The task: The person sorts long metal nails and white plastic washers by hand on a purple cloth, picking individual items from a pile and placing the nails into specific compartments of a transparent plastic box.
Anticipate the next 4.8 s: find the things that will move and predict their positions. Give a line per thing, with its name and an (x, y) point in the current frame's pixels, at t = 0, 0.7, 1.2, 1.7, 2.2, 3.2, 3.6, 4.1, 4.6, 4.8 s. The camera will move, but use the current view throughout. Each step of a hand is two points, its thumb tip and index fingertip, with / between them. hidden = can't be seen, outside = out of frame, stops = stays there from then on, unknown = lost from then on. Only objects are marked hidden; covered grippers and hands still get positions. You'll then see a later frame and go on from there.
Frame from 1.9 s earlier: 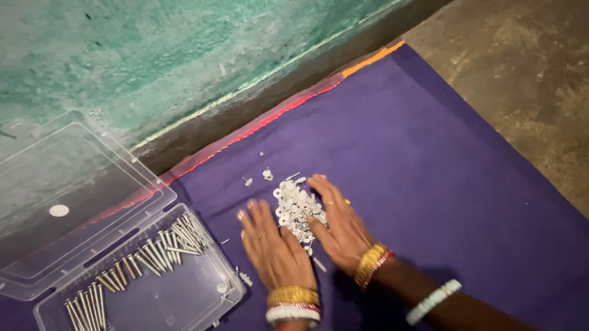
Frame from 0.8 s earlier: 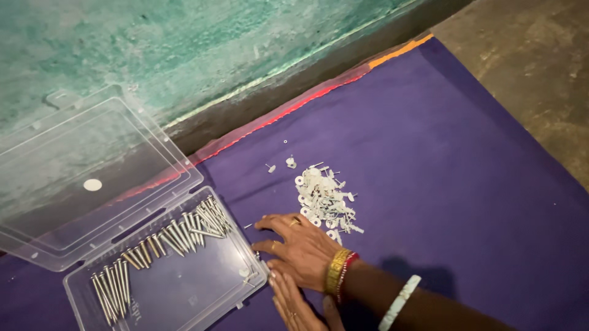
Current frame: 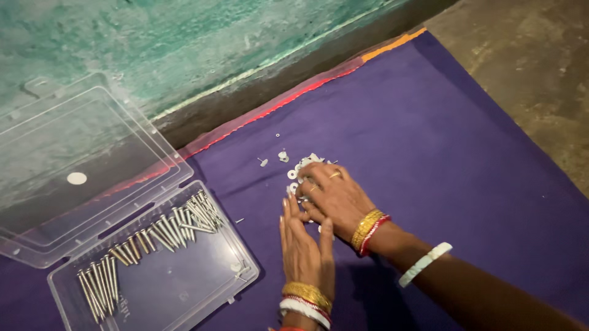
pile of white washers, plugs and small nails: (308, 179) (315, 176) (315, 176) (317, 185) (316, 180) (315, 183) (317, 190) (309, 184) (310, 189) (307, 195)
left hand: (326, 221)/(302, 206) (305, 195)/(297, 169) (322, 217)/(308, 178) (282, 214)/(276, 195) (255, 216)/(257, 205) (287, 212)/(290, 207) (306, 211)/(303, 186) (311, 219)/(310, 187) (307, 219)/(303, 196) (294, 213)/(292, 190)
right hand: (301, 208)/(301, 191) (333, 176)/(330, 166) (327, 183)/(334, 178) (332, 189)/(341, 191) (272, 220)/(272, 210) (318, 230)/(312, 222) (341, 185)/(334, 168) (323, 203)/(328, 190) (322, 197)/(330, 184) (316, 188)/(316, 180)

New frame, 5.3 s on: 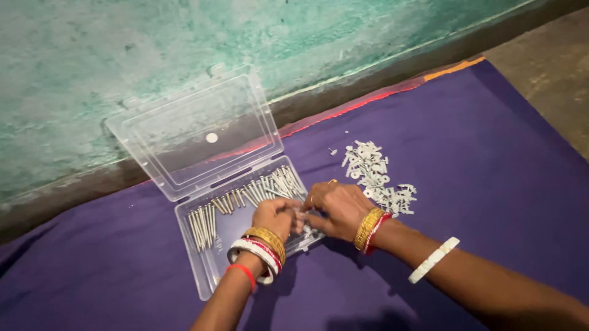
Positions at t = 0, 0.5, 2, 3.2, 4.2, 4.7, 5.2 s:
pile of white washers, plugs and small nails: (375, 177) (375, 177) (364, 177) (366, 180) (364, 174) (364, 174) (368, 186)
left hand: (291, 211)/(303, 206) (304, 199)/(306, 198) (362, 208)/(350, 180) (363, 216)/(346, 188) (296, 205)/(297, 195) (294, 218)/(296, 207) (363, 244)/(356, 210)
right hand: (307, 219)/(310, 210) (320, 207)/(317, 198) (376, 193)/(366, 177) (377, 200)/(369, 188) (308, 207)/(306, 201) (307, 200)/(303, 194) (383, 233)/(390, 189)

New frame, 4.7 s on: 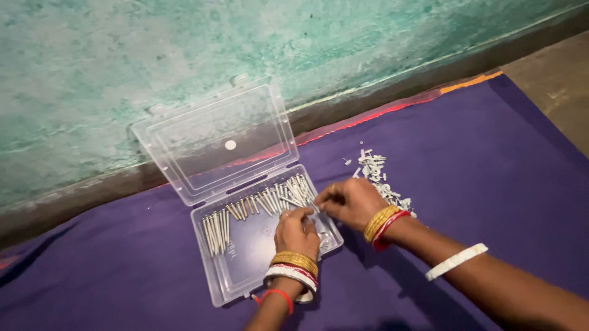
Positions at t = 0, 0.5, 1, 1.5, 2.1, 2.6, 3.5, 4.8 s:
pile of white washers, plugs and small nails: (379, 180) (382, 194) (381, 187) (375, 186) (375, 189) (372, 184) (370, 190) (367, 186)
left hand: (309, 224)/(311, 212) (377, 252)/(370, 217) (385, 232)/(372, 193) (386, 236)/(375, 203) (379, 230)/(368, 207) (380, 231)/(371, 196) (352, 211)/(353, 198) (380, 229)/(382, 222)
right hand: (323, 206)/(318, 200) (396, 241)/(403, 198) (405, 180)/(399, 175) (390, 204)/(397, 201) (400, 205)/(400, 202) (382, 204)/(380, 191) (383, 189)/(382, 185) (382, 209)/(381, 200)

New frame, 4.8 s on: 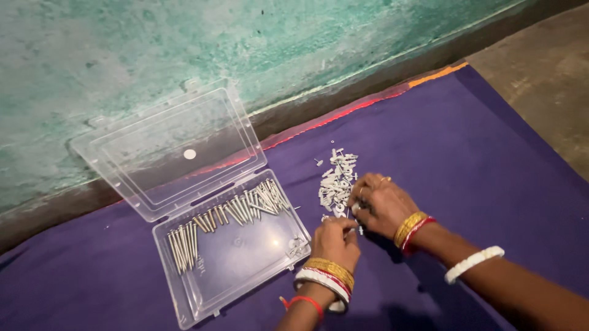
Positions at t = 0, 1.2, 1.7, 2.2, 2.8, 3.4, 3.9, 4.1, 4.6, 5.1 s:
pile of white washers, plugs and small nails: (338, 188) (361, 202) (359, 200) (358, 194) (354, 195) (391, 251) (391, 251) (391, 251) (391, 251) (352, 200)
left hand: (352, 232)/(354, 225) (353, 262)/(351, 232) (365, 254)/(348, 215) (358, 247)/(342, 205) (356, 242)/(341, 207) (335, 230)/(324, 212) (305, 222)/(302, 211) (288, 232)/(288, 235) (297, 233)/(299, 226) (359, 252)/(343, 223)
right hand: (354, 210)/(352, 201) (387, 241)/(371, 184) (372, 210)/(364, 196) (360, 210)/(357, 198) (346, 206)/(359, 203) (349, 193)/(355, 187) (305, 215)/(310, 205) (299, 234)/(295, 229) (321, 208)/(318, 199) (349, 207)/(347, 189)

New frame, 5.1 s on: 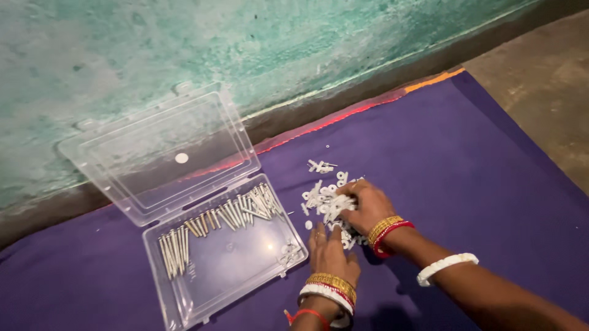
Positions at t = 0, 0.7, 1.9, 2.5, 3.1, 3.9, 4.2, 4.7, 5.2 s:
pile of white washers, plugs and small nails: (333, 206) (325, 181) (349, 184) (342, 189) (339, 204) (323, 195) (323, 195) (347, 189) (334, 191)
left hand: (350, 256)/(335, 227) (344, 254)/(333, 214) (354, 250)/(336, 210) (351, 250)/(334, 209) (351, 237)/(339, 215) (286, 239)/(288, 233) (308, 226)/(311, 220) (346, 248)/(342, 214) (344, 248)/(338, 212)
right hand: (341, 211)/(339, 193) (325, 185)/(318, 169) (356, 212)/(351, 190) (352, 207)/(356, 196) (348, 202)/(350, 196) (305, 236)/(300, 235) (329, 221)/(325, 207) (367, 193)/(368, 182) (349, 204)/(345, 190)

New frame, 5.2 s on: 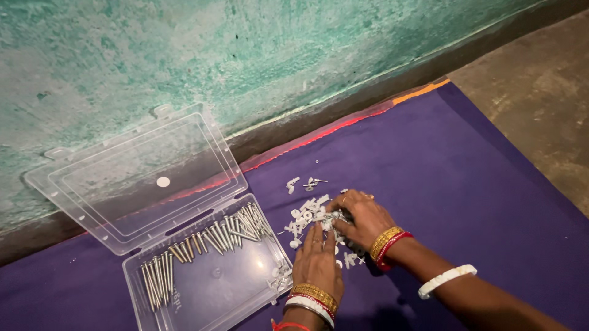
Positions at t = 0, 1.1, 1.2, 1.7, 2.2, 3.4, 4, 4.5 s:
pile of white washers, plugs and small nails: (317, 221) (323, 218) (324, 225) (324, 225) (324, 225) (325, 209) (335, 213) (338, 211)
left hand: (333, 268)/(326, 230) (335, 264)/(328, 230) (332, 254)/(323, 227) (289, 249)/(287, 232) (276, 259)/(277, 248) (347, 285)/(346, 255) (350, 280)/(337, 239) (355, 274)/(335, 233)
right hand: (336, 223)/(332, 208) (340, 228)/(344, 221) (337, 228)/(343, 221) (298, 259)/(298, 251) (293, 252)/(287, 245) (286, 245)/(279, 227) (361, 211)/(354, 196) (350, 218)/(345, 208)

